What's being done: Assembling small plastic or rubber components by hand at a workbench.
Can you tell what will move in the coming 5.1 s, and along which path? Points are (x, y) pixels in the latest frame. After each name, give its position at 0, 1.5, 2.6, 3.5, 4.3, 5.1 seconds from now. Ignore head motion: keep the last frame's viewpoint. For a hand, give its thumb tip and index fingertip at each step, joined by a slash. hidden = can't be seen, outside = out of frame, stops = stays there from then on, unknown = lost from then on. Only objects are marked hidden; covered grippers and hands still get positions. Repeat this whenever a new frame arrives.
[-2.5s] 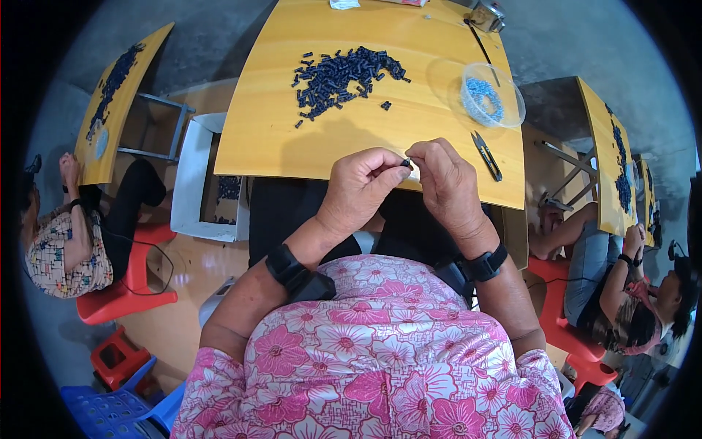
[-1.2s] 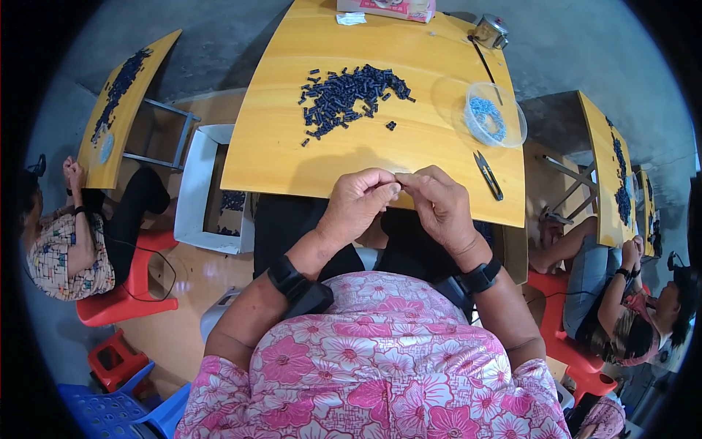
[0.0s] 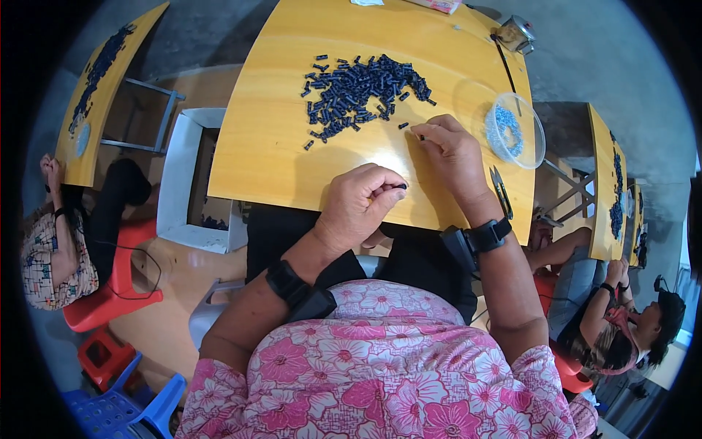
small black plastic sleeve: (401, 187) (396, 177) (422, 207) (425, 216) stops
small black plastic piece: (403, 125) (417, 175) (426, 202) hidden hidden hidden
left hand: (397, 192)/(398, 187) (393, 183)/(397, 179) (419, 213)/(421, 209) (419, 225)/(421, 217) unknown
right hand: (423, 144)/(417, 134) (433, 183)/(429, 175) (431, 215)/(429, 205) (436, 213)/(430, 203) (434, 219)/(429, 207) (439, 217)/(432, 214)

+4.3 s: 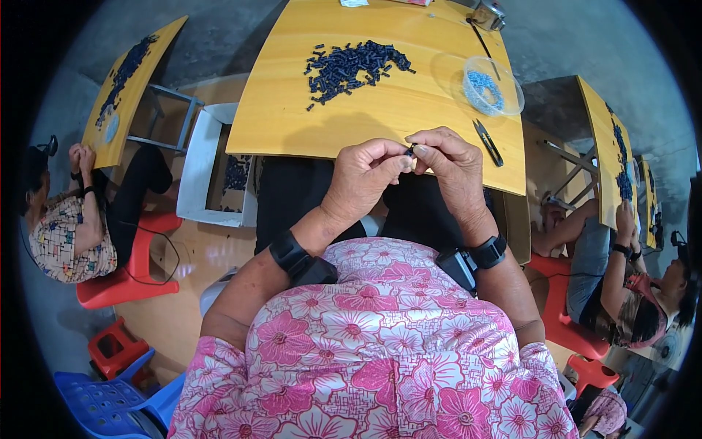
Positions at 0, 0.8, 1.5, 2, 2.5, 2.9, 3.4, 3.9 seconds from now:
small black plastic sleeve: (410, 151) (411, 153) (408, 157) (410, 156) (407, 158) (404, 156) (402, 152) (395, 152)
right hand: (416, 151)/(409, 141) (419, 147)/(413, 146) (419, 149)/(408, 149) (419, 151)/(405, 165) (418, 154)/(399, 165) (413, 153)/(395, 159) (404, 164)/(400, 149) (395, 162)/(389, 139)

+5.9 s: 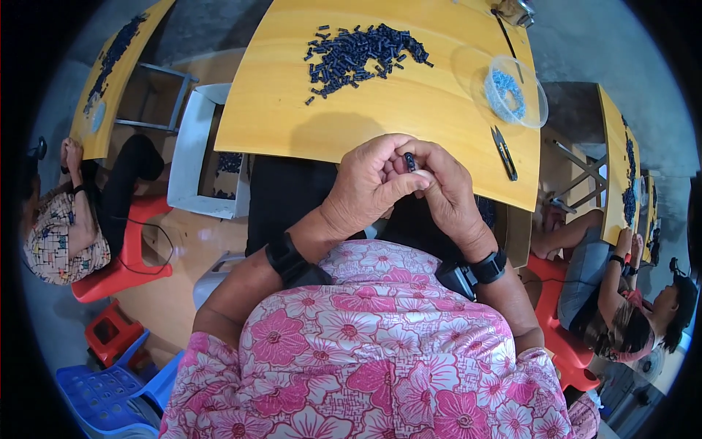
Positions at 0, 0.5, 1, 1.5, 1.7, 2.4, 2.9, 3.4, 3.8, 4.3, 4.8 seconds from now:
left hand: (424, 179)/(417, 151) (400, 148)/(408, 156) (399, 168)/(403, 156) (404, 167)/(405, 164) (406, 168)/(407, 165) (407, 171)/(408, 175) (404, 167)/(404, 159) (403, 167)/(406, 158) (417, 186)/(414, 142) (426, 192)/(421, 147) (413, 163)/(420, 151)
right hand: (410, 177)/(405, 150) (413, 173)/(406, 148) (422, 156)/(402, 170) (427, 152)/(410, 145) (421, 155)/(406, 147) (415, 159)/(403, 160) (426, 150)/(407, 164) (420, 158)/(403, 172) (407, 175)/(406, 156) (405, 180)/(405, 153) (410, 168)/(406, 156)

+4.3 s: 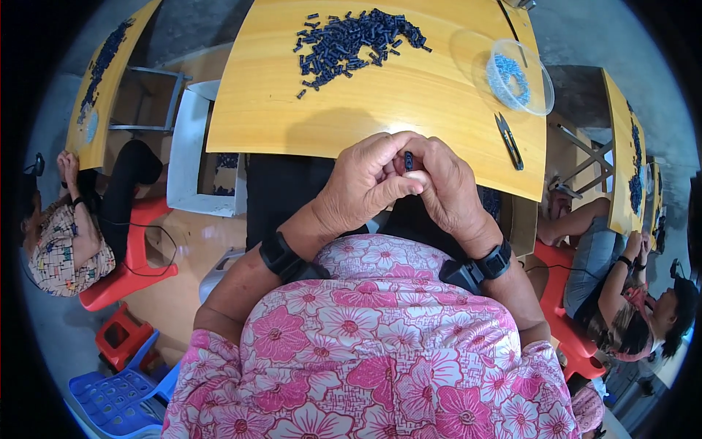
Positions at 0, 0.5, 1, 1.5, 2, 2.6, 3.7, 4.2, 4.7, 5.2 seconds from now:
small black plastic sleeve: (408, 161) (419, 156) (437, 146) (548, 191) hidden hidden hidden hidden hidden hidden
left hand: (426, 188)/(420, 140) (412, 158)/(419, 144) (415, 146)/(421, 120) (397, 135)/(405, 117) (385, 126)/(397, 115) (388, 136)/(400, 127) (395, 141)/(404, 132) stops
right hand: (404, 176)/(403, 147) (409, 163)/(404, 151) (449, 137)/(425, 148) (555, 190)/(550, 181) (548, 196)/(553, 185) (487, 105)/(506, 77) (486, 108)/(505, 102) (493, 110)/(510, 110) (490, 96)/(499, 94) (496, 86)/(510, 95)

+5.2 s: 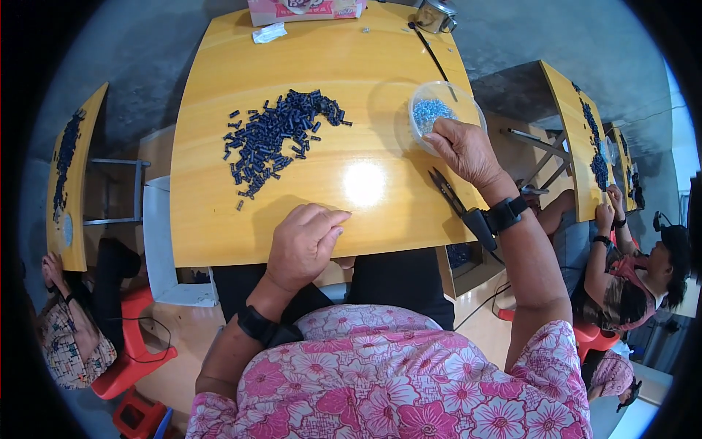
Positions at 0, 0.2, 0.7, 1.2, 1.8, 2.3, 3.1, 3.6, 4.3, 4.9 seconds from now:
small black plastic sleeve: hidden hidden hidden (349, 123) (349, 123) (349, 123) (355, 122) (350, 148) (361, 120) (354, 141)
right hand: (426, 137)/(443, 140) (428, 130)/(447, 138) (409, 121)/(422, 132) (366, 175)/(378, 173) (381, 166)/(389, 164) (410, 140)/(405, 132) (363, 121)/(362, 117) (363, 112)/(358, 105) (358, 119)/(362, 112) (357, 138)/(348, 131)

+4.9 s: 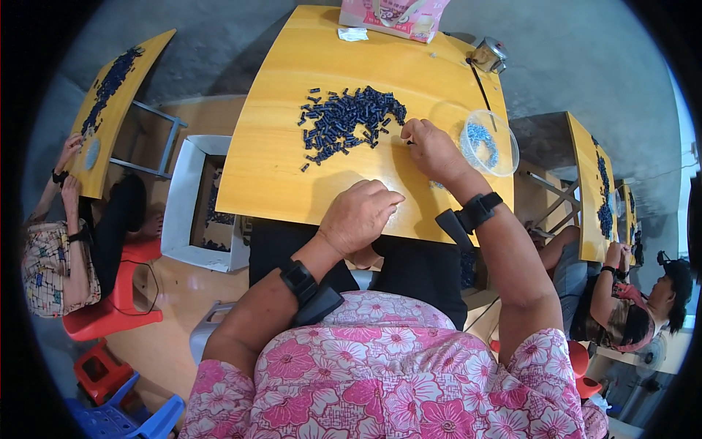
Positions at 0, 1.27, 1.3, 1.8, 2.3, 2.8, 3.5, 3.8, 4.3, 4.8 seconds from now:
small black plastic sleeve: (410, 143) (419, 234) (420, 234) (410, 233) (408, 232) (402, 218) stops
left hand: (392, 207)/(396, 201) (413, 240)/(417, 228) (413, 239)/(416, 228) (405, 232)/(407, 236) (403, 238)/(404, 236) (398, 222)/(398, 220) stops
right hand: (413, 141)/(407, 133) (422, 247)/(418, 228) (422, 246)/(417, 229) (415, 237)/(412, 228) (411, 238)/(412, 231) (435, 204)/(435, 200) (437, 196)/(435, 191) (436, 197)/(435, 192) (436, 190)/(436, 190) (434, 192)/(436, 192)

